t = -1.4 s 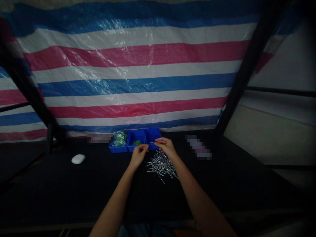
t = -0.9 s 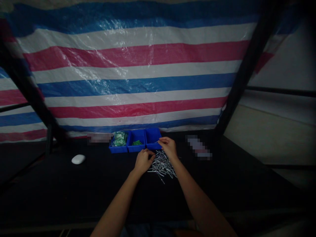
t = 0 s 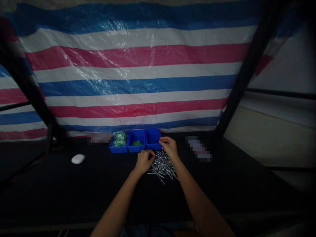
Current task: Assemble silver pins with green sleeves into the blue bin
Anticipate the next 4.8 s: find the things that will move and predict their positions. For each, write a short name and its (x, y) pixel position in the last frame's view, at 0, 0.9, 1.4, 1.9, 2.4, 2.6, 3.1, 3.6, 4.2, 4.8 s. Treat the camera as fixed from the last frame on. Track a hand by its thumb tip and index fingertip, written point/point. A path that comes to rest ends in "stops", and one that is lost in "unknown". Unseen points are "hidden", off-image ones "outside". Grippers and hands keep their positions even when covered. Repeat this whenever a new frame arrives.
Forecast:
silver pin: hidden (148, 148) (149, 147) (151, 146) (152, 144) (152, 144) (153, 144) (149, 147) (150, 147) (155, 141)
left hand: (155, 156)/(155, 157) (147, 145)/(148, 143) (147, 146)/(149, 143) (151, 147)/(152, 145) (153, 149)/(152, 147) (153, 149)/(152, 146) (153, 149)/(151, 146) (150, 147)/(149, 144) (151, 147)/(150, 144) (152, 152)/(153, 150)
right hand: (159, 141)/(160, 139) (149, 151)/(148, 153) (150, 151)/(149, 153) (151, 148)/(150, 148) (155, 141)/(152, 142) (155, 141)/(152, 142) (155, 141)/(153, 142) (150, 151)/(150, 150) (150, 151)/(152, 149) (155, 145)/(155, 144)

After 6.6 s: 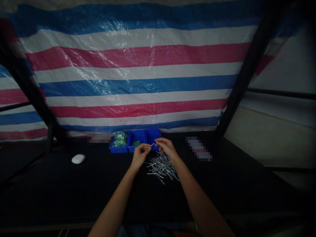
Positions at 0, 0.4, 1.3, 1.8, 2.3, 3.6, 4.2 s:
left hand: (152, 148)/(152, 148) (152, 149)/(151, 148) (153, 148)/(153, 148) (148, 145)/(148, 145) (146, 144)/(147, 145) (156, 152)/(152, 150) (151, 148)/(149, 148)
right hand: (156, 142)/(155, 141) (153, 145)/(151, 144) (156, 142)/(154, 143) (155, 143)/(153, 145) (151, 149)/(150, 151) (156, 142)/(154, 141) (159, 141)/(158, 141)

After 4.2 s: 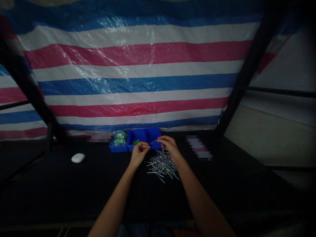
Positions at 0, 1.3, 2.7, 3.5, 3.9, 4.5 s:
left hand: (151, 148)/(149, 147) (154, 149)/(154, 149) (150, 145)/(147, 140) (151, 146)/(152, 146) (155, 150)/(155, 149) (154, 151)/(153, 150)
right hand: (159, 140)/(158, 140) (155, 142)/(153, 143) (151, 151)/(150, 148) (151, 148)/(151, 148) (154, 144)/(152, 143) (153, 144)/(154, 143)

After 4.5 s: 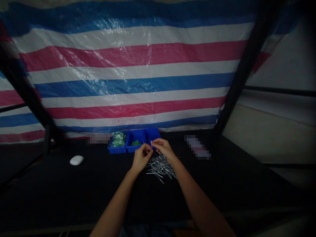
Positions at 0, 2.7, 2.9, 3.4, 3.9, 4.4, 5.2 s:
silver pin: hidden hidden hidden hidden (149, 149) (152, 144) (151, 145)
flat smartphone: (98, 139) (94, 139) stops
left hand: (153, 151)/(152, 151) (111, 138)/(110, 136) (109, 139)/(106, 137) (118, 134)/(115, 131) (147, 144)/(148, 145) (152, 146)/(152, 145) (153, 148)/(154, 147)
right hand: (152, 144)/(152, 144) (152, 158)/(152, 155) (153, 159)/(152, 156) (154, 160)/(152, 157) (152, 151)/(151, 151) (154, 143)/(154, 141) (152, 144)/(151, 143)

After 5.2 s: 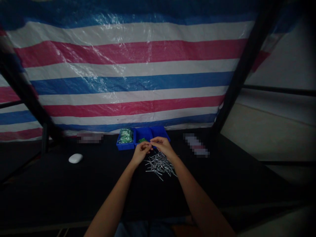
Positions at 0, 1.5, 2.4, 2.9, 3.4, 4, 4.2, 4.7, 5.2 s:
silver pin: (151, 144) (150, 141) (157, 137) (158, 138) hidden hidden hidden hidden hidden
left hand: (152, 146)/(153, 146) (147, 142)/(147, 141) (147, 142)/(146, 141) (146, 142)/(146, 141) (153, 156)/(155, 154) (152, 155)/(153, 154) (150, 155)/(151, 155) (151, 146)/(152, 147) (150, 144)/(150, 140)
right hand: (151, 142)/(150, 141) (153, 142)/(155, 138) (161, 136)/(163, 133) (161, 138)/(161, 135) (161, 137)/(162, 135) (159, 139)/(158, 137) (158, 140)/(157, 138) (156, 142)/(154, 142) (152, 149)/(151, 151)

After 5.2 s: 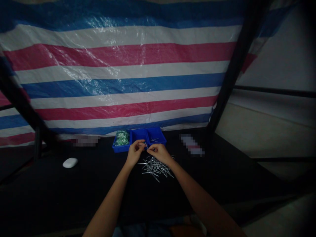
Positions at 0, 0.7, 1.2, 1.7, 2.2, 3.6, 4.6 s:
silver pin: (146, 147) (149, 147) (153, 146) (152, 146) (151, 143) (147, 146) (154, 140)
left hand: (146, 145)/(146, 141) (148, 146)/(148, 146) (154, 153)/(150, 150) (153, 152)/(151, 150) (149, 147)/(148, 145) (147, 145)/(148, 141) (150, 158)/(153, 153)
right hand: (148, 151)/(147, 152) (149, 149)/(149, 149) (154, 142)/(152, 141) (153, 142)/(152, 141) (154, 142)/(155, 142) (149, 152)/(148, 149) (158, 140)/(157, 139)

